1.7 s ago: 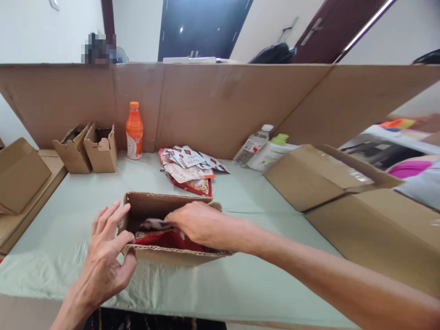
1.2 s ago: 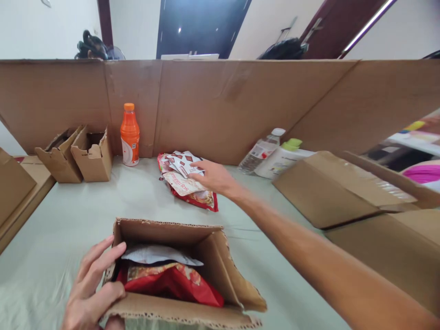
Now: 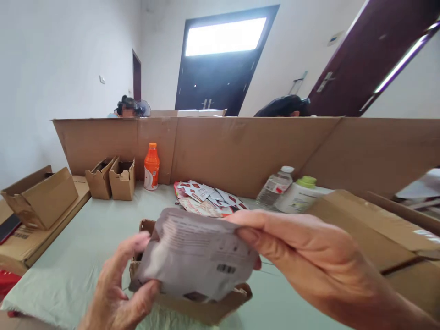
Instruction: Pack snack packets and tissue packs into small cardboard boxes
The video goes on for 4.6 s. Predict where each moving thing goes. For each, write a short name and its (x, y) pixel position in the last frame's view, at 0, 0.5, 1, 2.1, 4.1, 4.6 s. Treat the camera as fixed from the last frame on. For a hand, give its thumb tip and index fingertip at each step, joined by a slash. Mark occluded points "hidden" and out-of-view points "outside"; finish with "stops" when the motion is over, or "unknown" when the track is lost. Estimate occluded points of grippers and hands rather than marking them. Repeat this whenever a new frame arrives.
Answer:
brown cardboard box: (196, 305) (196, 305) (187, 271) (189, 255) (225, 274) (346, 244)
white Super Meal packet: (196, 257) (191, 215) (179, 253) (178, 247) hidden hidden
left hand: (153, 275)/(147, 242) (155, 259)/(152, 238) (156, 278)/(168, 283) (145, 265)/(145, 240) unknown
right hand: (235, 227)/(223, 243) (199, 247)/(199, 255) (203, 257)/(197, 264) (196, 247)/(182, 246) (270, 328)/(259, 270) (363, 258)/(385, 248)

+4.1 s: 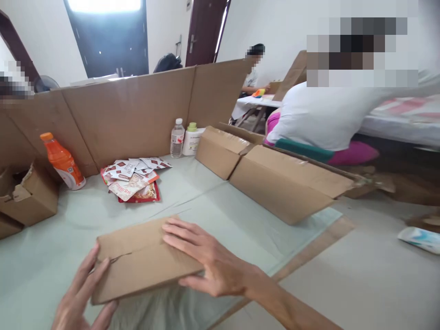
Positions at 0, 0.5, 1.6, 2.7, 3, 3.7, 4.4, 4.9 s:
brown cardboard box: (143, 260) (212, 174) (203, 164) stops
taped cardboard box with torn flaps: (29, 195) (29, 195) (29, 195) (29, 195) (29, 195) (76, 253) (74, 250) (67, 257)
orange and white Squirrels snack packet: (131, 187) (131, 187) (131, 187) (131, 187) (131, 187) (131, 187) (126, 192) (154, 185)
right hand: (181, 281)/(162, 239) (217, 180)/(223, 168) (160, 220)/(157, 214) (160, 219)/(157, 213) (160, 219)/(157, 213) (158, 217)/(155, 211) (135, 196)/(129, 188) (159, 165)/(156, 167)

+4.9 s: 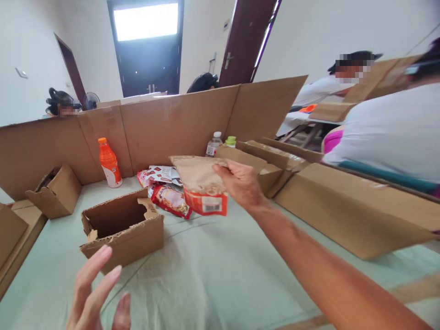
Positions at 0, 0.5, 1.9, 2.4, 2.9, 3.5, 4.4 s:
taped cardboard box with torn flaps: (124, 229) (124, 229) (124, 229) (124, 229) (126, 245) (130, 254) (131, 241)
orange and white Squirrels snack packet: (202, 185) (192, 287) (195, 301) (216, 307) (129, 199) (138, 228) hidden
left hand: (118, 290)/(120, 267) (166, 257)/(166, 251) (174, 276)/(168, 273) (159, 290)/(140, 253) (98, 259)/(110, 256) (93, 273)/(104, 276) (105, 269)/(118, 252)
right hand: (211, 167)/(204, 170) (193, 250)/(189, 246) (197, 268)/(190, 270) (212, 273)/(201, 275) (123, 191)/(125, 198) (119, 222)/(130, 231) (122, 253)/(126, 259)

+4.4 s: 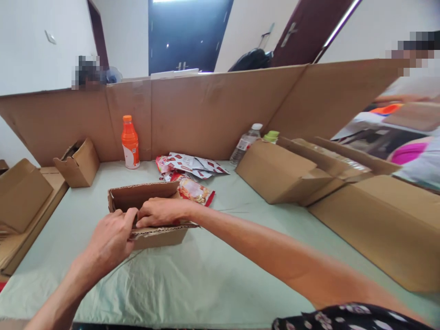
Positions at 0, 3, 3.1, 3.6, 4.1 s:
white Super Meal packet: hidden (246, 232) (247, 231) (250, 242) (229, 185)
left hand: (122, 234)/(134, 222) (123, 242)/(136, 236) (123, 243)/(137, 237) (125, 242)/(136, 238) (125, 243)/(136, 240)
right hand: (138, 224)/(141, 229) (244, 226)/(243, 218) (244, 225)/(244, 219) (247, 231)/(246, 224) (225, 190)/(238, 182)

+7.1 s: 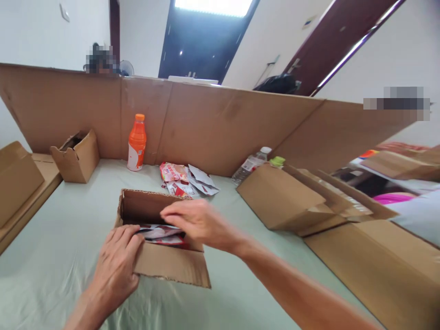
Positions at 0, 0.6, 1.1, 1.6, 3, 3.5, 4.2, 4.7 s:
taped cardboard box with torn flaps: (164, 238) (165, 236) (167, 234) (164, 237) (164, 228) (167, 224) (165, 229) (158, 234)
white Super Meal packet: (200, 175) (200, 172) (255, 152) (148, 222) (159, 217) (159, 217) hidden hidden
right hand: (166, 214)/(160, 217) (198, 177)/(201, 173) (246, 165)/(239, 162) (163, 219)/(160, 228) (186, 197)/(181, 184) (186, 198)/(183, 183) (193, 227)/(181, 218) (187, 232)/(175, 219)

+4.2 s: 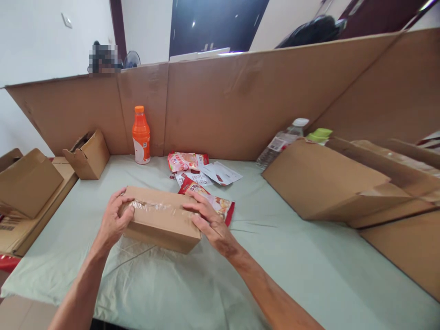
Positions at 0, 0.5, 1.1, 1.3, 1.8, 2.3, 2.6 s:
taped cardboard box with torn flaps: (162, 218) (154, 223) (140, 240) (173, 256) outside outside outside
left hand: (131, 206)/(134, 199) (118, 221)/(119, 206) (103, 253)/(106, 232) (126, 263)/(132, 241) (343, 262)/(367, 251) (384, 199)/(405, 197) (292, 234)/(319, 216)
right hand: (191, 215)/(182, 207) (186, 221)/(173, 209) (176, 236)/(161, 223) (217, 257)/(197, 240) outside outside outside

